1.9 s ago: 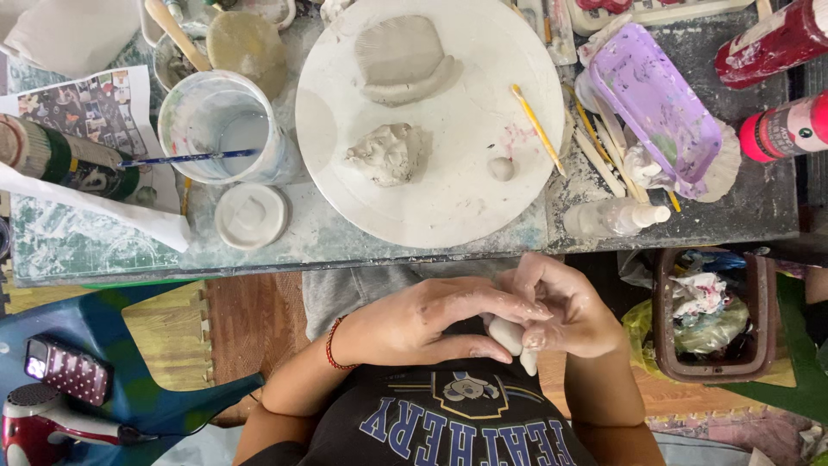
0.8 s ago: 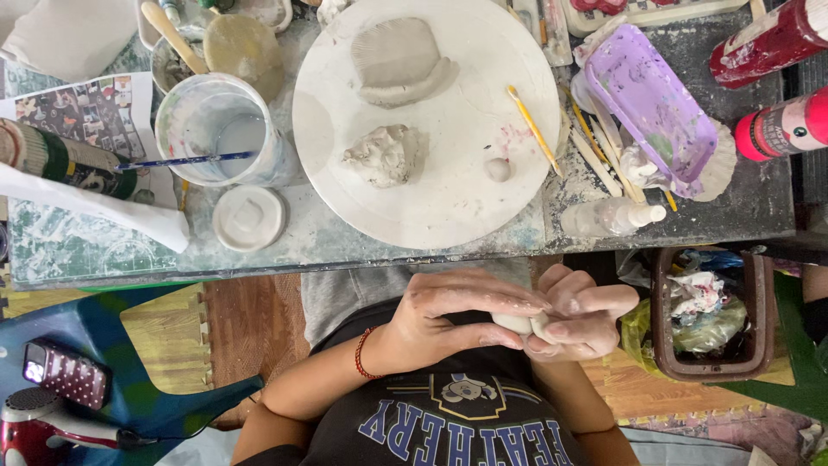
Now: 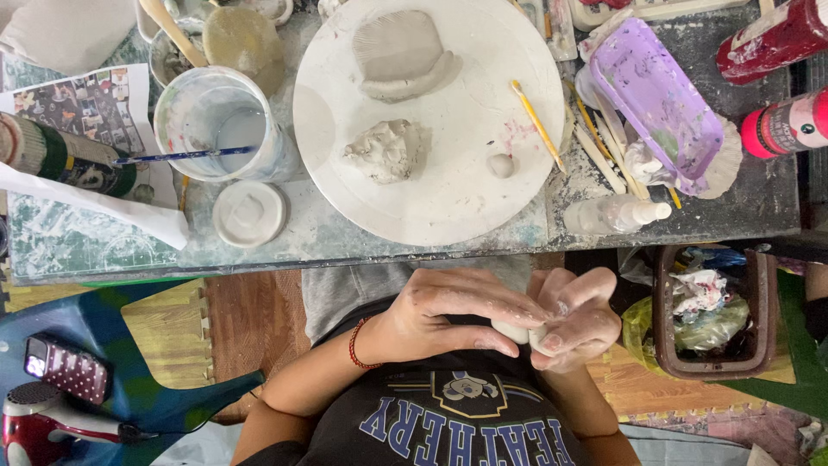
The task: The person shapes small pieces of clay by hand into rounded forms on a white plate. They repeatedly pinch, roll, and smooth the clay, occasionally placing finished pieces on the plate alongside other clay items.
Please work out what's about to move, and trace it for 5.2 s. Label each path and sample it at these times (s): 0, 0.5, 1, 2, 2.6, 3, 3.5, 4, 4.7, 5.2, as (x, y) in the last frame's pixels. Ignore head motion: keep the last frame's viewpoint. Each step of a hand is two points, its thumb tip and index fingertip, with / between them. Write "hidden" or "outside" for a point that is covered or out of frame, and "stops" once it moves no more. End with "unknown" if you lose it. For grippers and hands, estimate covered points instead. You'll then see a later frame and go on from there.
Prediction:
smooth shaped clay piece: (517, 331) (508, 307) (517, 308) (528, 273) (526, 298) (526, 299) (530, 304) (519, 306) (506, 300) (503, 293)
left hand: (504, 359)/(531, 322) (502, 334)/(518, 295) (503, 332)/(522, 288) (483, 274)/(514, 243) (499, 311)/(487, 286) (504, 305)/(491, 290) (498, 316)/(491, 299) (514, 331)/(520, 283) (504, 305)/(510, 273) (505, 303)/(509, 271)
right hand: (531, 367)/(546, 342) (527, 326)/(541, 323) (537, 332)/(552, 318) (505, 291)/(541, 246) (504, 333)/(537, 270) (504, 330)/(541, 274) (515, 338)/(542, 281) (539, 312)/(547, 269) (503, 313)/(519, 280) (513, 294)/(524, 279)

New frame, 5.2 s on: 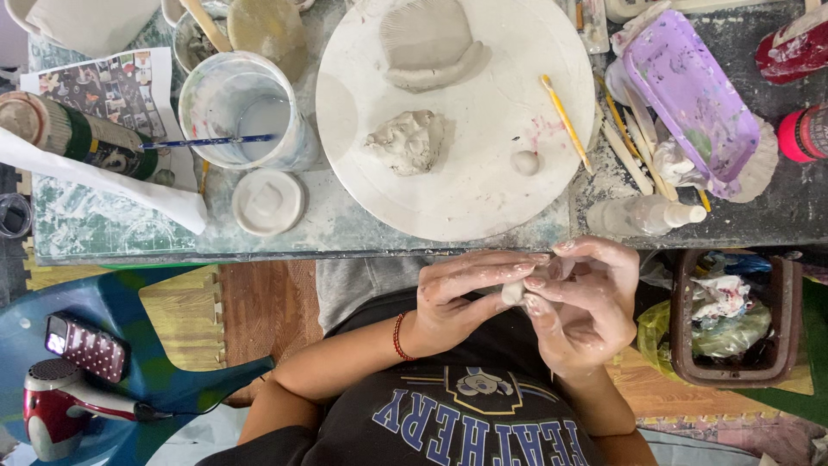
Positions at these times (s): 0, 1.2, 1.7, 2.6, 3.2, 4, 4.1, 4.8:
smooth shaped clay piece: (520, 293) (527, 288) (526, 284) (518, 282) (512, 286) (504, 280) stops
left hand: (521, 303)/(527, 271) (518, 301)/(528, 268) (518, 301)/(534, 260) (514, 295)/(526, 251) (515, 301)/(504, 258) (507, 304)/(485, 253) (506, 304)/(485, 254) (503, 307)/(479, 241)
right hand: (530, 294)/(542, 279) (523, 292)/(561, 260) (543, 286)/(585, 251) (523, 283)/(532, 264) (501, 324)/(539, 298) (524, 299)/(530, 270) (524, 299)/(528, 272) (520, 306)/(533, 276)

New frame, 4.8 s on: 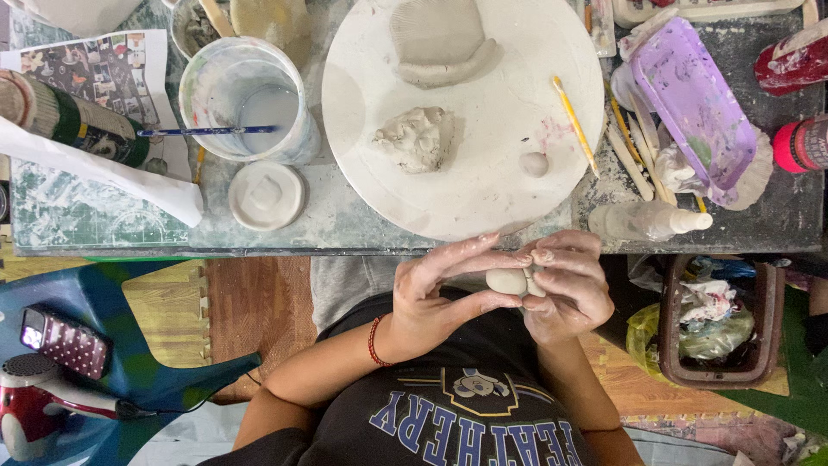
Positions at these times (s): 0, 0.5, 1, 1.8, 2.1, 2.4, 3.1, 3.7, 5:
smooth shaped clay piece: (512, 281) (515, 284) (519, 292) (538, 272) (521, 283) (520, 283) (495, 215) (505, 212) (497, 229)
rough lump of clay: (415, 138) (415, 138) (415, 138) (415, 138) (415, 138) (415, 138) (415, 138) (415, 138) (433, 146)
left hand: (508, 305)/(488, 238) (508, 310)/(502, 243) (517, 319)/(503, 250) (516, 292)/(496, 245) (522, 312)/(524, 261) (522, 311)/(522, 261) (466, 248)/(478, 197) (483, 234)/(500, 190) (439, 186)/(428, 109)
right hand: (526, 306)/(538, 275) (533, 306)/(538, 277) (555, 314)/(537, 289) (526, 291)/(557, 248) (511, 304)/(554, 270) (514, 307)/(545, 271) (482, 232)/(500, 188) (526, 232)/(554, 193) (507, 165)/(505, 121)

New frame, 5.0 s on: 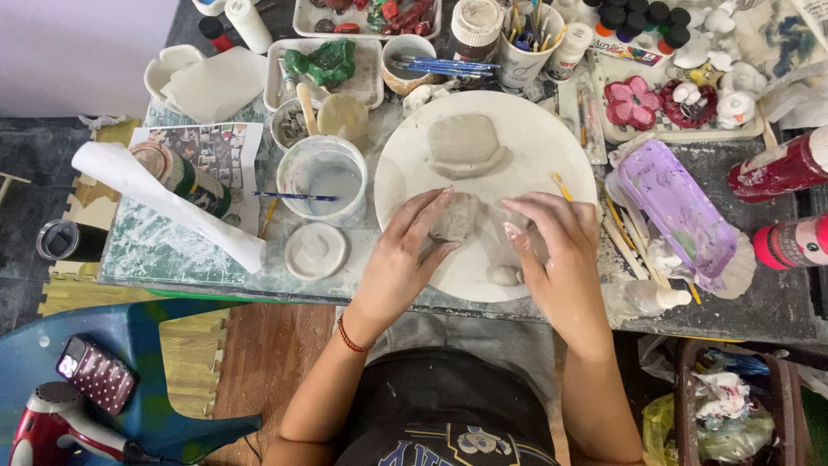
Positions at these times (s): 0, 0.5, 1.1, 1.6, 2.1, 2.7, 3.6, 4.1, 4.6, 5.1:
rough lump of clay: (453, 217) (471, 245) (469, 264) (461, 269) (480, 294) (482, 299) (444, 226) (438, 220) stops
small bit of clay: hidden hidden hidden (544, 253) (521, 279) (526, 280) (532, 282) (516, 312) (491, 315) hidden
left hand: (456, 248)/(450, 189) (470, 279)/(462, 214) (463, 299)/(457, 234) (457, 308)/(436, 235) (465, 329)/(460, 250) (466, 333)/(463, 254) (456, 258)/(449, 199) (512, 338)/(513, 281) (500, 338)/(502, 297) (503, 332)/(507, 312)
right hand: (508, 232)/(506, 201) (488, 231)/(502, 226) (499, 247)/(503, 243) (551, 246)/(522, 270) (523, 274)/(507, 263) (506, 281)/(514, 269) (550, 280)/(520, 291) (537, 307)/(499, 303) (542, 341)/(481, 307) (516, 340)/(485, 283)

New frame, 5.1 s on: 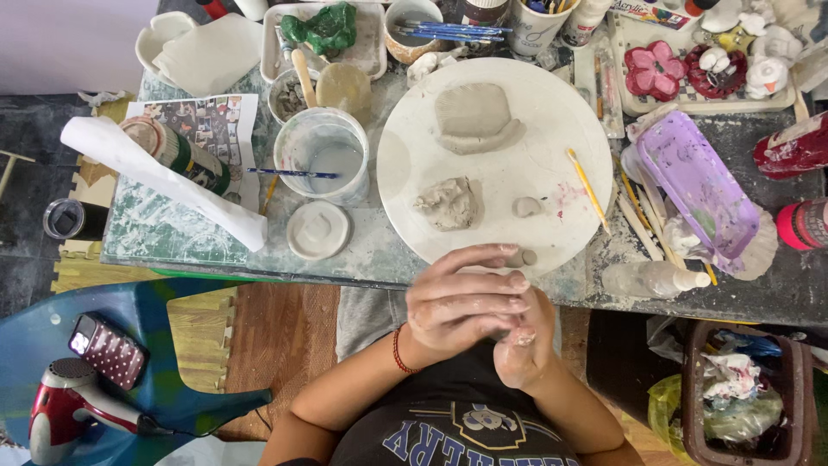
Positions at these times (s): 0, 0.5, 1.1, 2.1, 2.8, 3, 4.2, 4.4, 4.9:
rough lump of clay: (446, 203) (446, 203) (476, 250) (470, 243) (446, 190) stops
left hand: (514, 324)/(519, 303) (495, 313)/(494, 255) (482, 291)/(475, 221) (478, 279)/(464, 204) (454, 219)/(437, 157) (478, 233)/(434, 154) (433, 247)/(483, 178) (441, 235)/(484, 169) (334, 240)/(404, 162)
right hand: (527, 331)/(494, 270) (549, 289)/(530, 291) (550, 252)/(542, 240) (599, 243)/(542, 259) (553, 251)/(539, 282) (568, 258)/(547, 288) (485, 342)/(516, 221) (405, 387)/(415, 271) (324, 224)/(392, 147)

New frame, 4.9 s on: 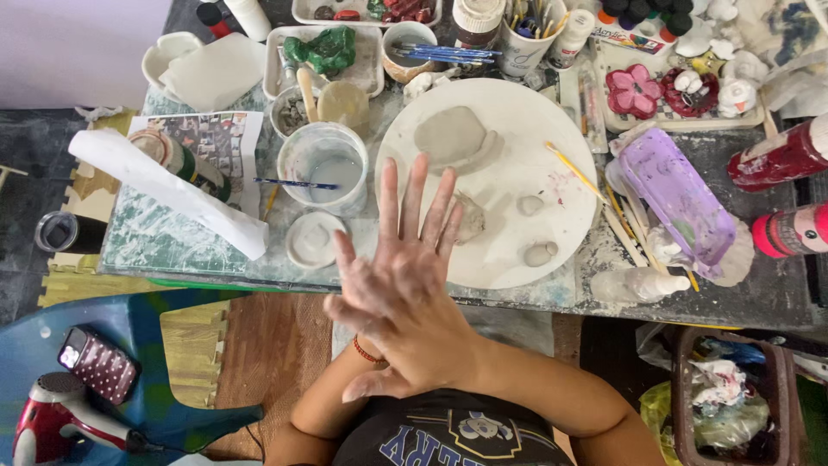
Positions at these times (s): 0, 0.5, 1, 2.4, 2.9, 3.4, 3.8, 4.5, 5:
left hand: (336, 238)/(402, 165) (381, 271)/(442, 207) (340, 254)/(403, 179) (389, 289)/(445, 200) (409, 315)/(459, 220) (503, 357)/(563, 239) (410, 303)/(463, 215) (438, 280)/(484, 209) (428, 246)/(494, 205)
right hand: (327, 223)/(391, 152) (390, 359)/(376, 256) (381, 415)/(370, 285) (513, 301)/(501, 322) (386, 390)/(402, 326) (415, 376)/(451, 296) (428, 368)/(465, 290) (471, 350)/(522, 266) (479, 336)/(492, 289)

